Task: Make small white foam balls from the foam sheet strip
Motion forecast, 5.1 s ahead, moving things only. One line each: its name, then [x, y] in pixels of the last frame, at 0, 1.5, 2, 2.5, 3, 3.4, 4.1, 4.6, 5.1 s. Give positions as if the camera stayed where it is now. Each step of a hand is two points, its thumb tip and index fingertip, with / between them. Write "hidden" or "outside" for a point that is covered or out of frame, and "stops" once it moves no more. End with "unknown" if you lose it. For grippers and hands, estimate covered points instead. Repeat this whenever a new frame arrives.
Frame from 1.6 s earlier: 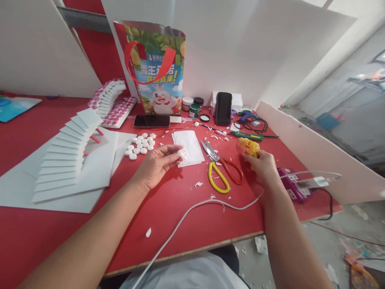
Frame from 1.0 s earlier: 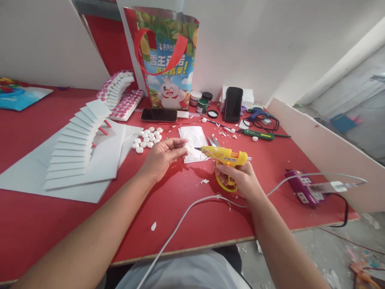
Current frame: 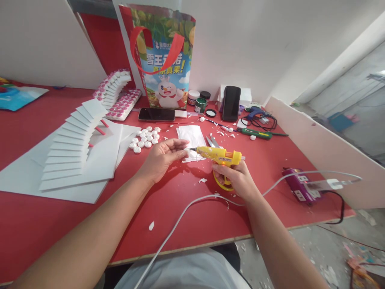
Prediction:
yellow hot glue gun: [221, 157] [258, 146] [268, 152] stops
small white foam piece: [187, 149] [186, 146] [189, 150] [191, 152] [193, 154] [193, 156] stops
left hand: [189, 151]/[188, 143] [186, 147]/[186, 139] [188, 151]/[190, 143] [190, 152]/[192, 144] [192, 154]/[195, 144] [192, 155]/[196, 145] [194, 157]/[195, 151] [196, 157]/[194, 153] [196, 157]/[193, 154]
right hand: [212, 165]/[219, 175] [247, 152]/[250, 158] [254, 157]/[264, 162] [264, 161]/[299, 142] [200, 157]/[196, 151] [201, 158]/[194, 155] [200, 163]/[193, 158] [200, 162]/[196, 159] [200, 163]/[196, 160]

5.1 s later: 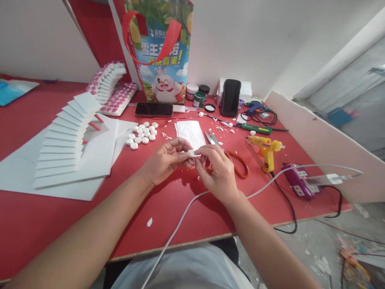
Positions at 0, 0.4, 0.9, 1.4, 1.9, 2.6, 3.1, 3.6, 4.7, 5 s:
scissors with yellow and red handles: [221, 156] [221, 156] [221, 156] [221, 156] [221, 156] [221, 156] [221, 156] [221, 157] [209, 171] [209, 171]
small white foam piece: [192, 153] [192, 154] [191, 154] [191, 154] [191, 154] [189, 150] [187, 149] [186, 146] [183, 139] [183, 139]
left hand: [195, 153]/[192, 149] [195, 153]/[191, 150] [195, 153]/[190, 150] [195, 153]/[189, 150] [194, 153]/[189, 150] [191, 151]/[186, 145] [191, 150]/[189, 146] [187, 148]/[185, 142] [184, 142]/[181, 136] [182, 141]/[181, 137]
right hand: [199, 159]/[194, 156] [198, 160]/[194, 156] [198, 160]/[193, 157] [198, 160]/[193, 157] [198, 160]/[193, 157] [209, 155]/[207, 150] [232, 165]/[234, 152] [223, 168]/[228, 157] [199, 180]/[210, 168] [200, 178]/[211, 169]

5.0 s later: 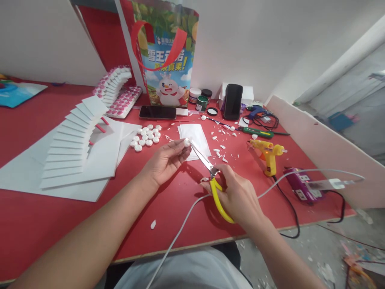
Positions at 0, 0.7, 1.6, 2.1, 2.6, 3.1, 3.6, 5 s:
scissors with yellow and red handles: [215, 175] [215, 176] [219, 180] [223, 181] [233, 175] [228, 174] [221, 174] [223, 177]
small white foam piece: [187, 142] [188, 145] [192, 149] [192, 148] [195, 149] [193, 148] [199, 154] [199, 159]
left hand: [186, 144]/[185, 140] [186, 145]/[185, 143] [189, 150]/[190, 147] [189, 149]/[190, 146] [193, 153]/[194, 144] [193, 152]/[191, 146] [198, 157]/[197, 149] [202, 161]/[201, 156]
right hand: [204, 181]/[214, 173] [204, 179]/[214, 172] [207, 183]/[218, 179] [214, 183]/[223, 180] [218, 178]/[228, 175] [211, 185]/[222, 167] [201, 186]/[214, 172] [204, 187]/[217, 174]

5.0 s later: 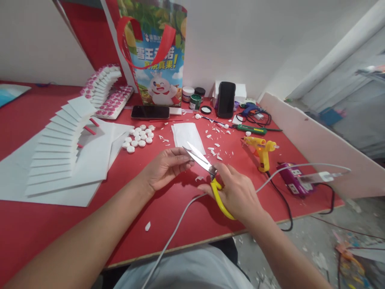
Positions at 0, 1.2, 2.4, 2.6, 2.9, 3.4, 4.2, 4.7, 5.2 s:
scissors with yellow and red handles: [214, 175] [220, 168] [215, 156] [207, 162] [208, 163] [207, 164] [207, 164] [220, 156] [220, 155]
small white foam piece: [192, 157] [195, 159] [189, 150] [187, 152] [188, 151] [187, 152] [188, 153] [189, 150] [188, 149]
left hand: [195, 159]/[194, 154] [196, 161]/[195, 156] [189, 154]/[189, 146] [189, 154]/[186, 148] [189, 154]/[186, 146] [190, 154]/[187, 146] [189, 155]/[188, 147] [190, 154]/[191, 145] [187, 150]/[185, 144]
right hand: [198, 186]/[211, 172] [206, 170]/[218, 166] [201, 163]/[211, 151] [194, 174]/[204, 153] [195, 176]/[205, 154] [194, 176]/[204, 156] [195, 175]/[205, 157] [207, 160]/[216, 151] [206, 161]/[216, 150]

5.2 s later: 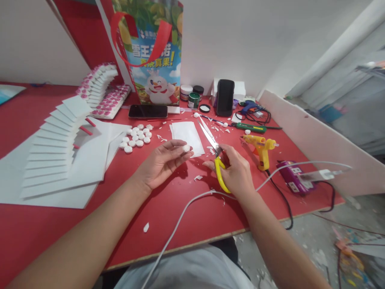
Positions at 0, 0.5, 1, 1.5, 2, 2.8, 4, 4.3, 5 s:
scissors with yellow and red handles: [219, 154] [209, 164] [208, 165] [209, 166] [217, 159] [208, 166] [222, 151] stops
left hand: [185, 149]/[183, 144] [187, 150]/[185, 143] [189, 152]/[188, 145] [188, 152]/[186, 146] [187, 153]/[185, 143] [190, 153]/[186, 145] [187, 149]/[184, 143] [191, 153]/[188, 147] [192, 155]/[188, 148]
right hand: [205, 160]/[215, 149] [193, 178]/[205, 153] [194, 177]/[204, 156] [197, 175]/[206, 159] [201, 168]/[212, 153] [193, 177]/[205, 158] [185, 143]/[189, 152] [184, 149]/[192, 158] [185, 151]/[187, 152]

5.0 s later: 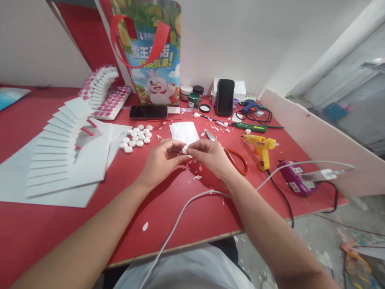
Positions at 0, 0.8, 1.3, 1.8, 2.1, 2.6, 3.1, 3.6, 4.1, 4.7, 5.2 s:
left hand: [191, 154]/[187, 148] [187, 151]/[184, 146] [186, 149]/[185, 143] [182, 149]/[182, 142] [187, 148]/[186, 145] [188, 148]/[186, 143] [189, 149]/[188, 145] [189, 151]/[190, 147] [192, 152]/[193, 150] [187, 147]/[185, 146] [184, 144]/[183, 150]
right hand: [184, 150]/[187, 152] [184, 151]/[187, 151] [185, 151]/[188, 149] [185, 152]/[186, 145] [184, 146]/[185, 150] [185, 150]/[185, 148] [182, 151]/[187, 150] [189, 150]/[189, 149] [186, 150]/[192, 151] [188, 148]/[186, 144] [187, 147]/[182, 144]

